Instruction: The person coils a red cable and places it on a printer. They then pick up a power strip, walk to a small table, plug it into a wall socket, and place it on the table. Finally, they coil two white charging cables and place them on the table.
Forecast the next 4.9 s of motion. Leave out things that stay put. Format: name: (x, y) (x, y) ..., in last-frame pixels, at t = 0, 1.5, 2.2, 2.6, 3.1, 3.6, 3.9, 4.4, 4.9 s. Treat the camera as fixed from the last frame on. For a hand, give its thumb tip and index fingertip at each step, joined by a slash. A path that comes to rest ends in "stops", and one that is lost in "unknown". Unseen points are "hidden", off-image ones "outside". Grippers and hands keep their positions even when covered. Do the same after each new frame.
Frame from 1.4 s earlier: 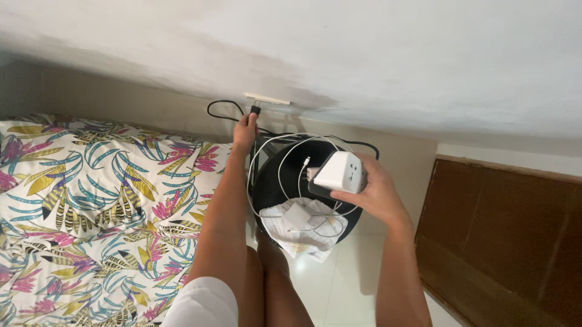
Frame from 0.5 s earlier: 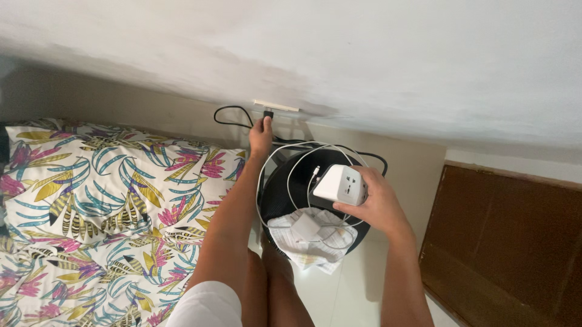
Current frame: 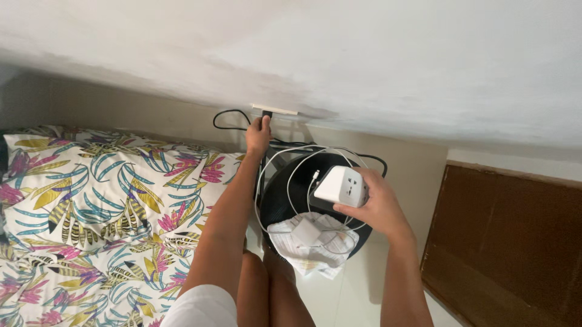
white power strip: (339, 188) (436, 186) (461, 211) (430, 240) (309, 185) (298, 191) stops
white cloth: (312, 245) (312, 245) (320, 232) outside outside outside (173, 283) (159, 221) (155, 228)
pale pink charger with white cable: (340, 200) (340, 200) (340, 200) (296, 297) hidden hidden hidden (142, 157) (160, 147)
small round black table: (316, 202) (316, 202) (316, 202) (316, 202) (316, 202) (316, 202) (316, 202) (316, 202) (294, 184)
left hand: (267, 116)/(269, 124) (259, 158)/(237, 152) (305, 208)/(320, 191) (266, 317)/(276, 283) outside/(231, 314) outside/(236, 294) (191, 268)/(169, 248) (160, 224)/(158, 208) (259, 168)/(243, 151)
right hand: (337, 207)/(351, 171) (399, 191)/(445, 155) (411, 206)/(454, 167) (391, 220)/(429, 170) (300, 192)/(292, 150) (343, 170)/(366, 151) (301, 212)/(321, 191) (281, 186)/(285, 169) (367, 158)/(354, 153)

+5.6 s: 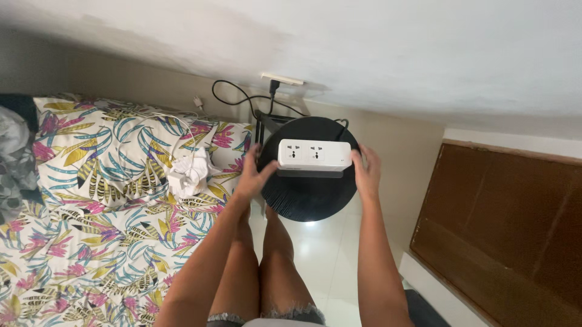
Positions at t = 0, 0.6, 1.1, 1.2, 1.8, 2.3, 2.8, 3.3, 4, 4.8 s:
white power strip: (314, 157) (314, 154) (315, 162) (310, 162) (304, 162) (302, 166) (297, 168) (289, 146) stops
black power cord with plug: (271, 100) (308, 103) (271, 106) (269, 100) (204, 94) (138, 31) (179, 36) (255, 85) (262, 89) (216, 99)
left hand: (276, 164)/(259, 143) (325, 113)/(340, 103) (266, 108)/(259, 104) (261, 102)/(255, 98) (162, 82)/(155, 84) (37, 47)/(15, 50) (237, 64)/(227, 59) (280, 93)/(282, 90) (262, 89)/(251, 86) (175, 55)/(173, 62)
right hand: (354, 152)/(360, 147) (338, 120)/(334, 116) (342, 128)/(339, 121) (337, 128)/(334, 123) (339, 130)/(336, 124) (347, 132)/(347, 122) (337, 135)/(341, 122) (326, 144)/(339, 127) (329, 130)/(347, 117) (316, 112)/(312, 112)

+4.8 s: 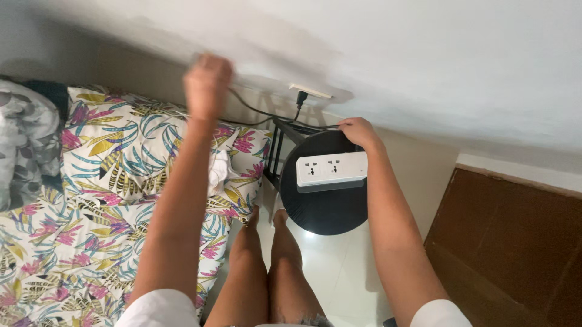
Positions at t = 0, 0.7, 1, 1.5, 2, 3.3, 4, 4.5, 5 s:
white power strip: (332, 171) (332, 171) (332, 171) (332, 171) (332, 171) (310, 140) (312, 132) (317, 128) (321, 125)
black power cord with plug: (250, 106) (283, 103) (298, 116) (294, 103) (294, 94) (255, 93) stops
small round black table: (329, 183) (329, 183) (330, 180) (330, 164) (331, 160) (320, 156) (314, 145) stops
left hand: (223, 63)/(220, 69) (306, 108)/(303, 101) (317, 123)/(310, 116) (328, 108)/(320, 107) (331, 103)/(327, 99) (273, 143)/(271, 147) (267, 135)/(266, 139) (271, 131)/(265, 131) (301, 142)/(286, 105)
right hand: (344, 127)/(340, 126) (387, 183)/(386, 181) (375, 196)/(358, 190) (375, 185)/(360, 174) (379, 174)/(382, 173) (338, 137)/(345, 127) (338, 127)/(344, 119) (328, 142)/(351, 115) (337, 135)/(355, 108)

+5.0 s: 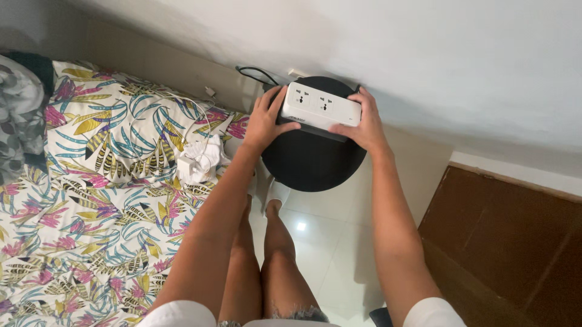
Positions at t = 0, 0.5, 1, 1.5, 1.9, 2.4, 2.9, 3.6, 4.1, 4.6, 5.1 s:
white charger with cable: (185, 167) (185, 167) (185, 166) (176, 160) (228, 223) outside outside outside outside outside outside
left hand: (299, 127)/(285, 86) (301, 137)/(280, 95) (192, 160)/(177, 159) (190, 157)/(173, 156) (226, 232)/(230, 200) outside/(220, 312) outside outside outside outside (321, 297)/(296, 303)
right hand: (337, 122)/(356, 94) (330, 106)/(357, 88) (320, 111)/(339, 91) (270, 146)/(273, 131) (224, 235)/(216, 191) outside outside/(417, 301) outside/(320, 318) outside/(346, 307) outside/(409, 316) outside

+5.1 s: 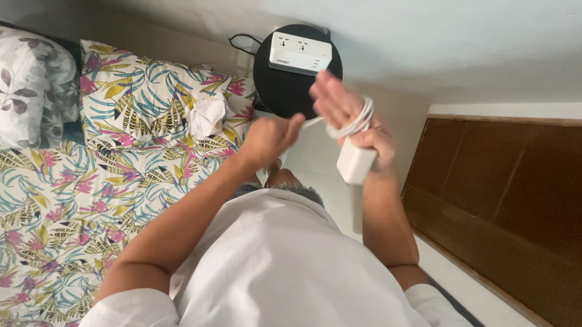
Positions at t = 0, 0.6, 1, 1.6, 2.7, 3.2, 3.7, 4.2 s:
white charger with cable: (356, 160) (338, 174) (333, 169) (330, 166) (345, 168) (329, 172) (326, 159) (325, 160)
left hand: (305, 125)/(291, 139) (319, 135)/(314, 136) (319, 134)/(316, 135) (294, 136)/(295, 131) (299, 160)/(324, 130) (295, 121)/(304, 119) (283, 125)/(284, 128) (298, 139)/(287, 136)
right hand: (349, 146)/(323, 96) (325, 139)/(333, 156) (320, 138)/(318, 153) (327, 131)/(318, 147) (334, 135)/(335, 153) (318, 135)/(317, 161) (317, 128)/(315, 145) (318, 125)/(311, 139)

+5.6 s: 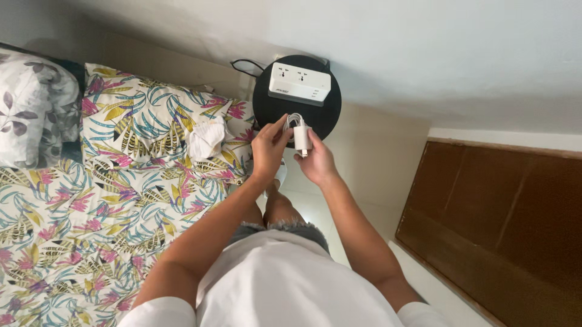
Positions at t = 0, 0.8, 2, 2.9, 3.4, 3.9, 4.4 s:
white charger with cable: (302, 137) (282, 114) stops
pale pink charger with white cable: (208, 88) (208, 88) (208, 88) (206, 86) (203, 97) (215, 156) (256, 183)
left hand: (291, 132)/(286, 115) (282, 118)/(271, 108) (181, 83)/(176, 75) (197, 90)/(192, 84) (197, 84)/(196, 77) (184, 129)/(202, 125) (233, 173)/(218, 150)
right hand: (313, 131)/(303, 130) (288, 116)/(292, 108) (204, 63)/(205, 58) (201, 84)/(204, 86) (172, 61)/(166, 71) (174, 112)/(170, 94) (237, 159)/(229, 164)

